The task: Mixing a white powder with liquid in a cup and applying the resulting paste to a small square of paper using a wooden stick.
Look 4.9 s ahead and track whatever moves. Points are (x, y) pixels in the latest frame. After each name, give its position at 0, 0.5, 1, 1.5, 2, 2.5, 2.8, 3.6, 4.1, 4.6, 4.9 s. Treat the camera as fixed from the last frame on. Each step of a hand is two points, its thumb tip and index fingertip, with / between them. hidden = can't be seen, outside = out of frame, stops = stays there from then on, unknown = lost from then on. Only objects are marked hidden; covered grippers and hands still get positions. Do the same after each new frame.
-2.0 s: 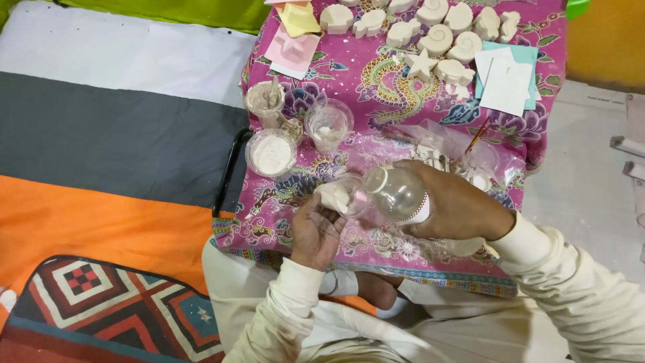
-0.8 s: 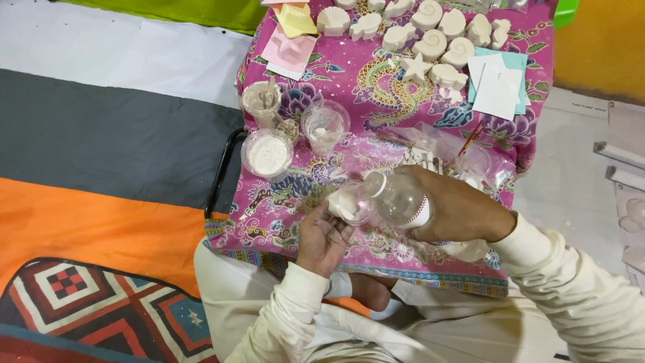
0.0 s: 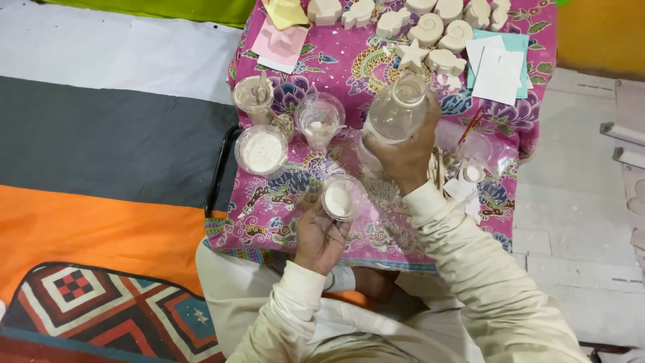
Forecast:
small clear plastic mixing cup: (343, 198) (334, 201) (374, 210) (380, 216) (351, 205) stops
wooden stirring stick: hidden hidden (450, 214) (450, 214) (450, 214) (450, 214) (450, 214) (439, 208) (464, 203) (468, 204) (459, 210)
left hand: (319, 192)/(334, 185) (316, 195)/(332, 187) (353, 202)/(369, 196) (359, 243)/(354, 201) (363, 220)/(351, 190) (372, 217)/(347, 191) stops
right hand: (360, 134)/(423, 87) (379, 148)/(436, 78) (359, 236)/(385, 189) (361, 226)/(381, 201) (366, 234)/(376, 206) (430, 249)/(430, 246) (451, 236)/(449, 233) (437, 227)/(433, 217) (436, 228)/(432, 225) (434, 229)/(437, 222) (421, 237)/(422, 226)

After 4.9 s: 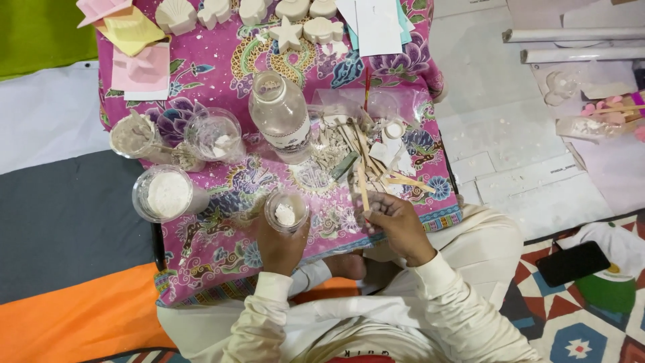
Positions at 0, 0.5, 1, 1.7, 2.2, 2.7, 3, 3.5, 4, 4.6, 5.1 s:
small clear plastic mixing cup: (286, 211) (286, 212) (285, 214) (284, 211) (289, 209) (295, 216) (299, 219) (299, 223) stops
wooden stirring stick: (363, 189) (352, 209) (383, 180) (373, 172) (364, 190) (259, 234) (255, 249) (253, 262) (261, 247) (265, 249) (260, 243)
left hand: (313, 212)/(282, 195) (313, 212)/(281, 196) (313, 212)/(281, 198) (313, 214)/(280, 198) (312, 215)/(280, 196) (315, 222)/(282, 193) (316, 223)/(288, 193) (316, 220)/(296, 202) stops
right hand: (363, 213)/(362, 201) (366, 216)/(354, 215) (381, 187)/(389, 184) (394, 189)/(386, 180) (400, 197)/(390, 186) (335, 216)/(334, 208) (331, 225)/(325, 212) (332, 235)/(330, 237) (320, 235)/(321, 237) (311, 232)/(311, 235) (313, 227)/(312, 229)

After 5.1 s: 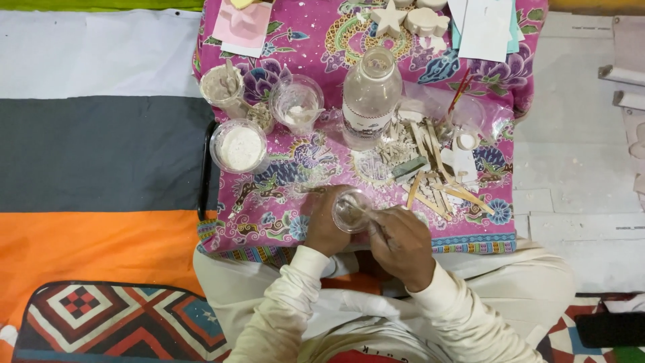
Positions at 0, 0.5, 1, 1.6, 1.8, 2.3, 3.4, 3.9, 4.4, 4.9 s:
small clear plastic mixing cup: (352, 211) (358, 211) (353, 206) (362, 207) (358, 212) (359, 208) (363, 195) (360, 195) stops
wooden stirring stick: (363, 210) (367, 208) (373, 219) (382, 204) (376, 211) (370, 214) (372, 189) (366, 190) (361, 198) (364, 193)
left hand: (364, 214)/(354, 192) (368, 218)/(357, 190) (375, 202)/(353, 176) (387, 211)/(367, 180) (384, 216)/(367, 187) (387, 212)/(370, 181) (358, 210)/(363, 175) (356, 205)/(360, 178) (355, 211)/(358, 178) (359, 210)/(361, 179)
right hand: (372, 215)/(371, 216) (381, 214)/(380, 212) (393, 226)/(389, 224) (396, 209)/(397, 207) (388, 213)/(382, 215) (385, 218)/(386, 218) (381, 191)/(384, 198) (381, 200)/(385, 202) (374, 206)/(378, 210) (362, 192)/(365, 195)

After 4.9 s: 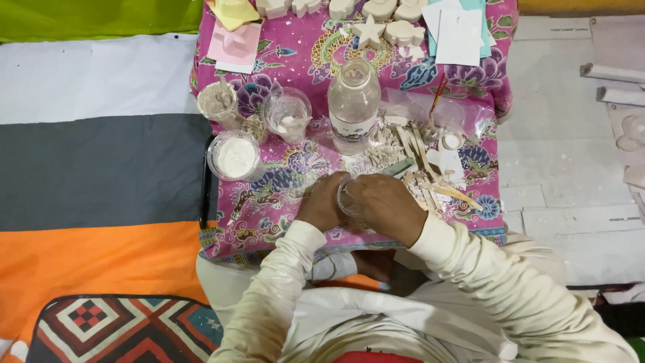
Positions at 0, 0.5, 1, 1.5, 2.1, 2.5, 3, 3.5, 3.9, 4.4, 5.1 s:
wooden stirring stick: (356, 194) (358, 189) (355, 189) (352, 190) (351, 198) hidden hidden hidden hidden (348, 195) (341, 193)
left hand: (353, 211)/(354, 182) (346, 210)/(349, 183) (348, 209)/(348, 182) (351, 217)/(346, 178) (353, 212)/(354, 183) (350, 214)/(352, 184) (354, 202)/(355, 178) (357, 207)/(352, 176) (359, 208)/(352, 175) (360, 225)/(332, 164) (359, 220)/(347, 176)
right hand: (353, 193)/(356, 196) (363, 192)/(366, 199) (371, 194)/(367, 197) (366, 193)/(365, 197) (357, 214)/(367, 213) (354, 206)/(360, 215) (360, 202)/(362, 211) (346, 196)/(351, 198) (344, 194)/(346, 193) (357, 210)/(349, 201) (347, 202)/(349, 199)

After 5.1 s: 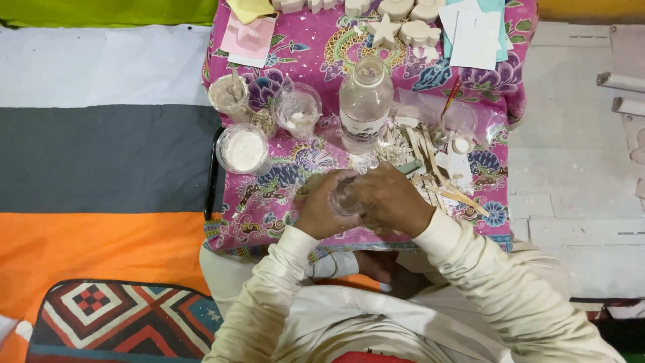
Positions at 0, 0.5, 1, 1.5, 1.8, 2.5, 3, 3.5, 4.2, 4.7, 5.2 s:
small clear plastic mixing cup: (346, 197) (350, 175) (348, 184) (345, 181) (343, 177) (340, 172) (340, 177) (344, 176) (347, 175) (350, 181) (352, 180)
wooden stirring stick: (349, 190) (354, 176) (351, 180) (351, 188) (349, 175) hidden hidden hidden (351, 173) (355, 175) (359, 176)
left hand: (365, 218)/(355, 173) (364, 197)/(348, 156) (355, 188)/(353, 165) (356, 195)/(348, 163) (362, 191)/(350, 159) (362, 190)/(350, 157) (358, 192)/(349, 160) (363, 194)/(352, 164) (364, 197)/(350, 161) (362, 202)/(353, 165) (361, 202)/(352, 167)
right hand: (354, 199)/(356, 197) (368, 189)/(362, 188) (354, 194)/(351, 192) (351, 203)/(348, 209) (357, 181)/(349, 181) (358, 168)/(362, 172) (351, 169)/(355, 174) (359, 181)/(364, 182) (366, 177)/(369, 179) (366, 186)/(367, 190) (361, 176)/(367, 185)

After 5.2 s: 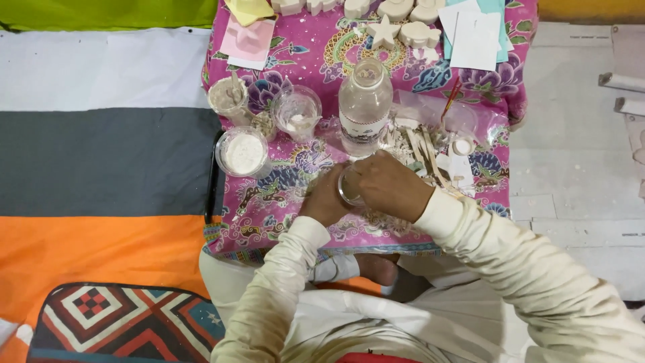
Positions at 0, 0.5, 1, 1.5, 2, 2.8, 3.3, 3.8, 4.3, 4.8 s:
small clear plastic mixing cup: (352, 185) (358, 184) (355, 185) (357, 187) (357, 188) (360, 191) (357, 188) (347, 193) (359, 207) (355, 203)
wooden stirring stick: (359, 181) (363, 182) hidden hidden hidden (369, 188) (364, 195) (355, 185) (364, 200) (363, 197)
left hand: (360, 206)/(351, 171) (357, 202)/(353, 172) (361, 205)/(355, 173) (363, 203)/(354, 174) (358, 201)/(354, 172) (359, 205)/(354, 175) (353, 205)/(350, 173) (352, 215)/(351, 168) (368, 214)/(361, 187) (356, 213)/(359, 185)
right hand: (360, 180)/(366, 190) (378, 185)/(379, 190) (368, 191)/(369, 196) (357, 184)/(362, 184) (358, 183)/(360, 184) (389, 190)/(391, 193) (385, 197)/(380, 200) (375, 187)/(370, 188) (378, 205)/(384, 208) (373, 205)/(378, 214)

